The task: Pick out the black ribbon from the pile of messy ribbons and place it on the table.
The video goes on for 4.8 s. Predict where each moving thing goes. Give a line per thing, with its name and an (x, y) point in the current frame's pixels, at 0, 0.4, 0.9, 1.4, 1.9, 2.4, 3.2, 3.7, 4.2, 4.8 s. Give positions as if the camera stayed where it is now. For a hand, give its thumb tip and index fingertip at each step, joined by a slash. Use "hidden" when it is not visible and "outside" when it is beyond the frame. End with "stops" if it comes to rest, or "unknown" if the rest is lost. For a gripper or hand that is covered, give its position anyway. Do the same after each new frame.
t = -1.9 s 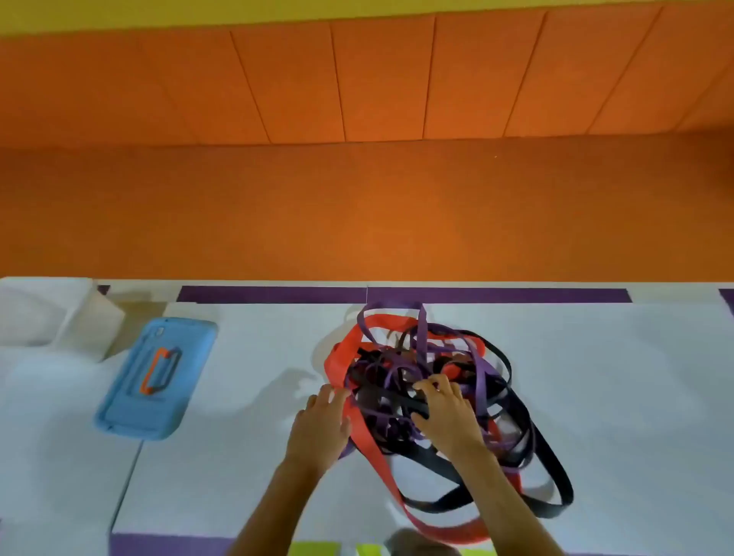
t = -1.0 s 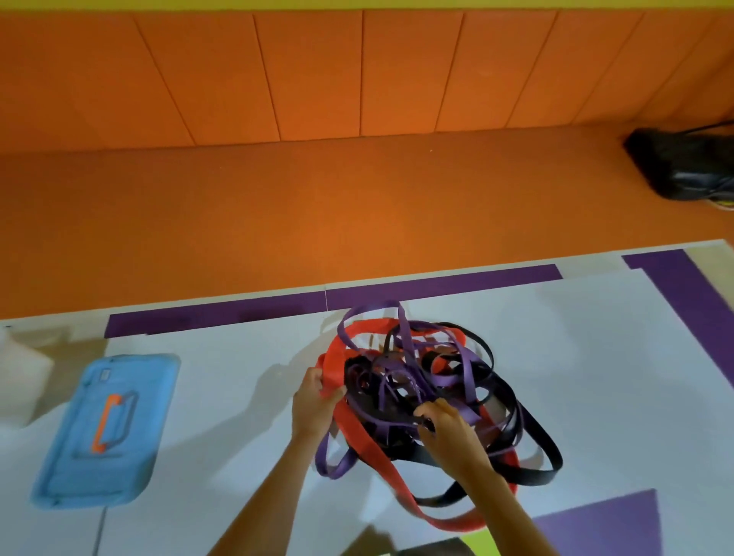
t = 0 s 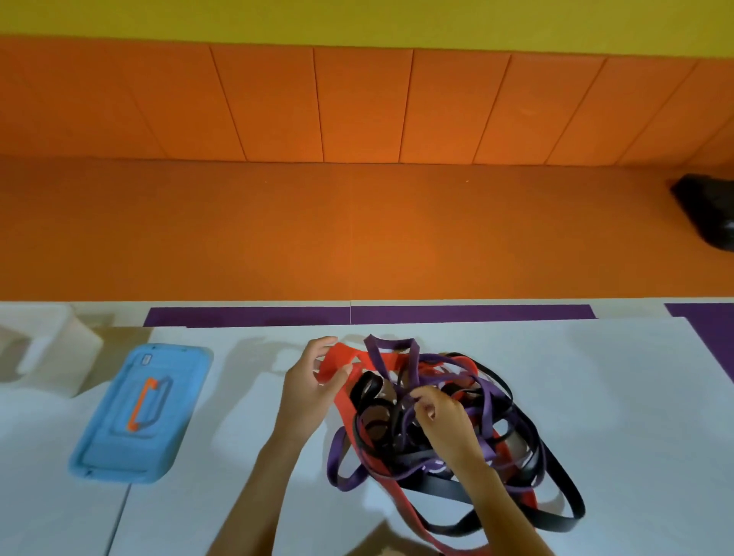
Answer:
thin black ribbon: (388, 418) (403, 424) (403, 424) (423, 422) (412, 430) (426, 420) (424, 417) (419, 447) (354, 443) (370, 465)
purple ribbon: (442, 401) (424, 401) (430, 413) (440, 420) (440, 425) (448, 417) (442, 430) (443, 424) (434, 443) (423, 467)
red ribbon: (353, 424) (355, 418) (357, 427) (348, 406) stops
left hand: (350, 362)/(340, 339) (339, 351)/(334, 336) (358, 381)/(352, 356) (422, 400)/(412, 409) (398, 427)/(401, 421) (447, 410)/(444, 408) (406, 426)/(398, 393) (419, 420)/(430, 434) (305, 394)/(321, 406) (374, 373)/(387, 414)
right hand: (421, 403)/(412, 395) (439, 394)/(460, 365) (478, 421)/(486, 400) (459, 445)/(472, 444) (456, 417)/(466, 416) (459, 425)/(459, 408) (503, 419)/(502, 414) (430, 482)/(428, 477) (443, 488)/(437, 472) (372, 430)/(379, 365)

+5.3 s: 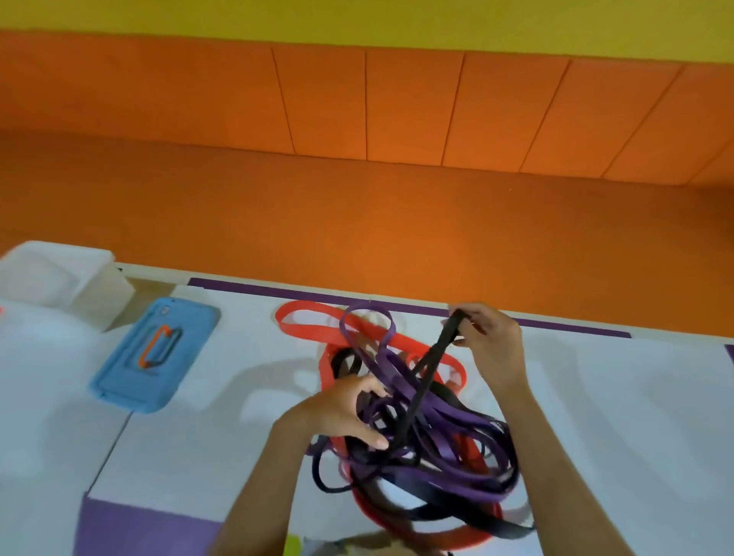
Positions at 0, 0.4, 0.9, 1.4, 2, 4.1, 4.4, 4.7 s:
thin black ribbon: (407, 413) (439, 390) (419, 385) (378, 377) (404, 350) (408, 328) (383, 329) (323, 336)
purple ribbon: (427, 424) (425, 423) (406, 425) (406, 425) (406, 425) (406, 425) (406, 425) (385, 426)
left hand: (388, 446)/(390, 403) (408, 443)/(402, 441) (374, 395)/(367, 400) (299, 323)/(306, 337) (384, 344)/(397, 322) (378, 387)/(380, 386) (333, 331)/(337, 326) (288, 302)/(286, 311)
right hand: (461, 324)/(451, 313) (486, 302)/(482, 288) (476, 342)/(466, 332) (452, 395)/(463, 406) (384, 358)/(382, 353) (430, 280)/(422, 293) (426, 342)/(423, 343) (379, 402)/(384, 386)

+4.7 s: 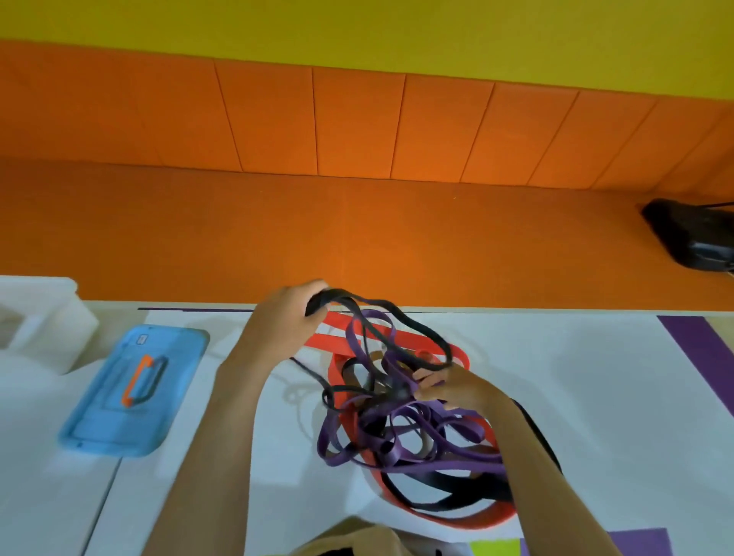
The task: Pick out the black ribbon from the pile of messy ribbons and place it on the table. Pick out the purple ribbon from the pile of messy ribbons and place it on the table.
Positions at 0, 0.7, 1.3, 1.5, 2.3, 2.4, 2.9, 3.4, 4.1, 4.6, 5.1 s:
thin black ribbon: (367, 332) (357, 348) (358, 407) (360, 411) (353, 387) (349, 387) (276, 355) (234, 409) (229, 419) stops
wide black ribbon: (464, 487) (464, 487) (464, 487) (464, 487) (464, 487) (464, 487) (464, 487) (464, 487) (464, 487) (479, 493) (479, 483)
purple ribbon: (407, 422) (394, 412) (394, 412) (394, 412) (394, 412) (394, 412) (394, 412) (394, 412) (408, 397) (451, 384) (502, 376)
left hand: (326, 304)/(328, 311) (355, 334)/(350, 303) (330, 384)/(315, 379) (320, 389)/(318, 383) (371, 400)/(353, 354) (352, 387)/(339, 363) (263, 359)/(264, 341) (243, 457)/(202, 425) (381, 457)/(382, 398) (446, 482)/(446, 424) (456, 445)/(451, 431)
right hand: (413, 394)/(410, 380) (368, 338)/(357, 321) (389, 416)/(379, 398) (400, 420)/(387, 403) (363, 381)/(353, 363) (351, 378)/(342, 359) (371, 365)/(365, 351) (381, 418)/(370, 415) (459, 434)/(457, 419) (553, 468)/(569, 459) (544, 447)/(541, 446)

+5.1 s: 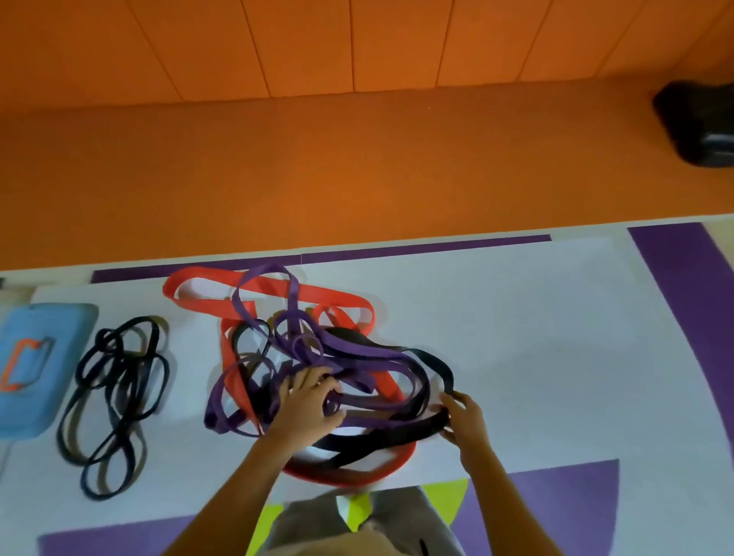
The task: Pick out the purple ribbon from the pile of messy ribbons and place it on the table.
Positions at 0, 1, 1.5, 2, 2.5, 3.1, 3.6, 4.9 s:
wide black ribbon: (390, 430) (381, 425) (376, 394) (392, 353) (381, 385) (352, 379) (301, 377) (81, 375)
purple ribbon: (312, 361) (293, 369) (285, 370) (283, 361) stops
left hand: (341, 407)/(341, 392) (234, 377)/(241, 378) (281, 356)/(269, 344) (390, 395)/(383, 376) (390, 364)/(365, 327) (384, 403)/(352, 350) (280, 329)/(288, 311) (99, 391)/(119, 373)
right hand: (441, 400)/(443, 396) (416, 381)/(421, 386) (415, 322)/(400, 329) (421, 308)/(416, 304) (379, 347)/(358, 332) (361, 356)/(359, 355) (390, 309)/(375, 301) (76, 306)/(84, 312)

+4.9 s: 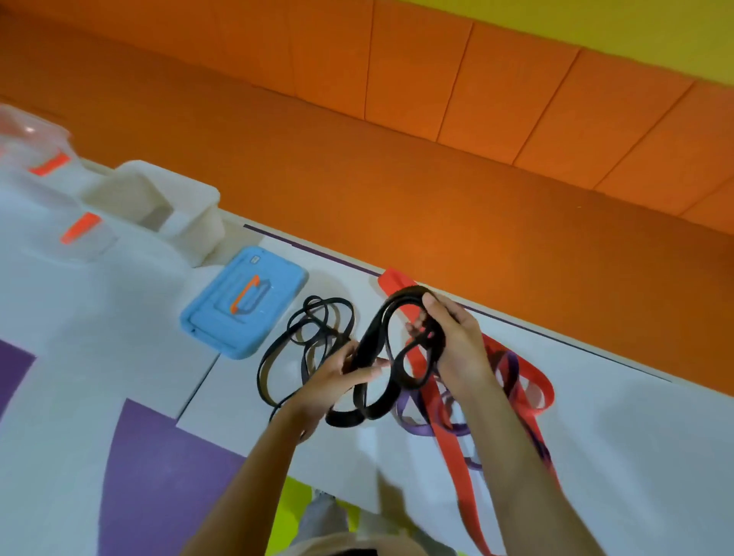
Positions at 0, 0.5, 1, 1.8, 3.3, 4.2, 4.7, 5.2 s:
wide black ribbon: (388, 350) (328, 365) stops
purple ribbon: (464, 407) (464, 407) (464, 407) (480, 392) (460, 395) (595, 397) outside (704, 473)
red ribbon: (442, 418) (442, 418) (442, 418) (442, 418) (426, 399) (446, 386) (472, 400) (472, 400)
left hand: (383, 366)/(382, 354) (308, 362)/(290, 340) (326, 379)/(314, 337) (449, 423)/(440, 398) (407, 442)/(383, 408) (436, 424)/(437, 387) (533, 500)/(535, 489) (548, 449)/(553, 402)
right hand: (424, 297)/(416, 302) (335, 389)/(348, 339) (378, 383)/(388, 356) (524, 451)/(517, 429) (479, 438)/(490, 417) (579, 418)/(618, 410) (729, 437)/outside (703, 496)/(728, 473)

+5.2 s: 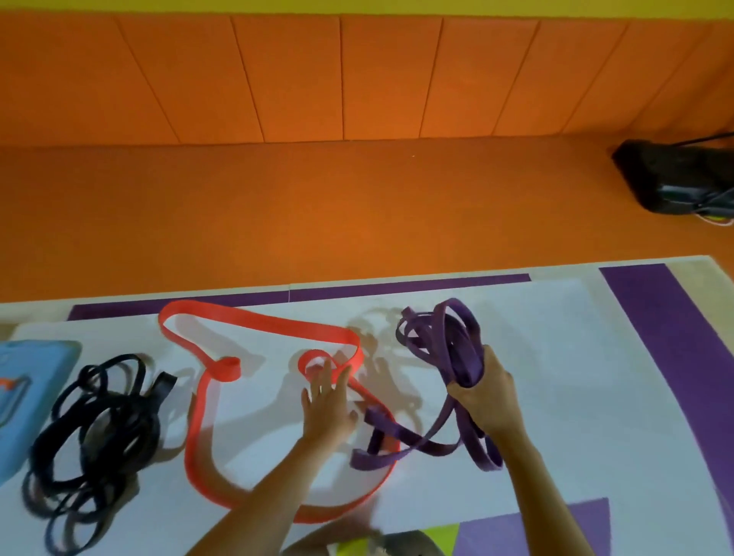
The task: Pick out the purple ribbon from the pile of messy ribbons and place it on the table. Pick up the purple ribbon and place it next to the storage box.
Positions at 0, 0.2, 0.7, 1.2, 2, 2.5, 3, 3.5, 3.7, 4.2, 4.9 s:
purple ribbon: (450, 367) (439, 404) (439, 390) (427, 395) (430, 413) (426, 410) (432, 411) (341, 376) (218, 402) outside outside
red ribbon: (281, 395) (288, 397) (273, 426) (274, 428) (269, 430) (269, 430) (269, 430) (269, 430) (269, 430) (269, 430) hidden
left hand: (356, 406)/(348, 360) (335, 404)/(334, 361) (274, 466)/(266, 473) (354, 451)/(332, 418) (427, 421)/(404, 392) (454, 401)/(392, 386) (448, 390)/(411, 374) (335, 357)/(319, 325) (212, 385)/(187, 348) outside outside
right hand: (452, 387)/(465, 358) (451, 431)/(459, 397) (446, 412)/(446, 384) (434, 429)/(443, 400) (447, 412)/(452, 400) (456, 393)/(438, 400) (443, 386)/(426, 387) (341, 335)/(329, 314) (206, 360)/(201, 332) outside outside

